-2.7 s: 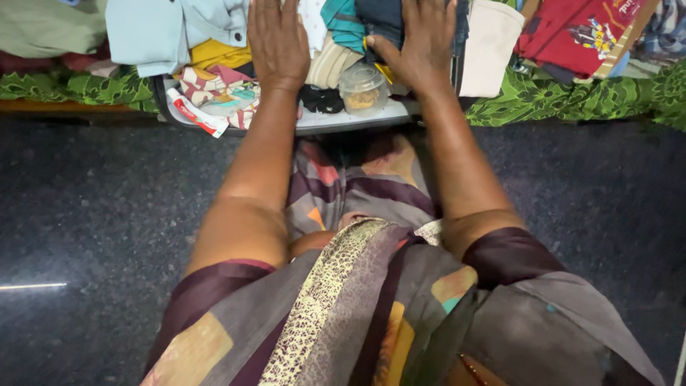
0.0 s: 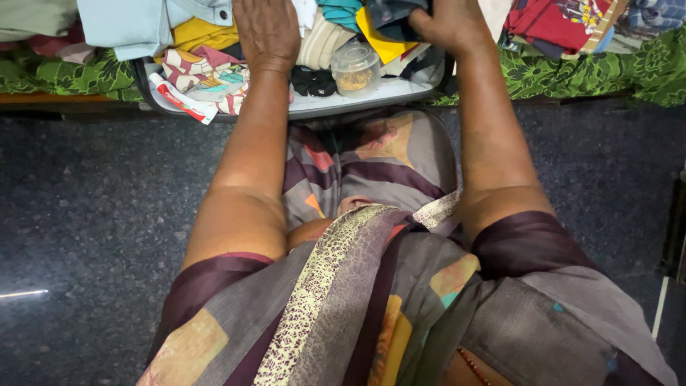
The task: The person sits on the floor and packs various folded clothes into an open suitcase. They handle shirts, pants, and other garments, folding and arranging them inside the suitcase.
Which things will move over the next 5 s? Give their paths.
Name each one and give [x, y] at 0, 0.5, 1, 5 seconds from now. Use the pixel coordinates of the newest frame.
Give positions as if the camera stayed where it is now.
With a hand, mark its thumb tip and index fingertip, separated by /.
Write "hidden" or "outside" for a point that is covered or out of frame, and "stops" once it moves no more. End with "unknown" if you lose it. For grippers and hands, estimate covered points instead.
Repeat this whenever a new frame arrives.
blue denim jeans: [401, 15] hidden hidden [341, 17]

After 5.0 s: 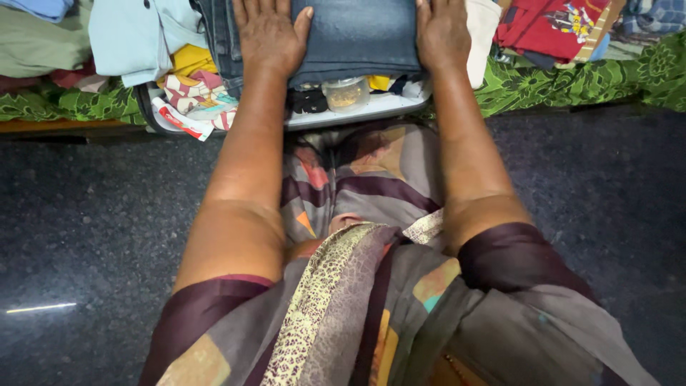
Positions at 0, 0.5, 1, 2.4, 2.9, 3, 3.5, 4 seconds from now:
blue denim jeans: [338, 38] [307, 34] [336, 38] [328, 44] [331, 45] stops
right hand: [417, 0]/outside outside/[428, 2] [419, 1]/[427, 9] [423, 4]/[432, 14] [424, 0]/[441, 5] stops

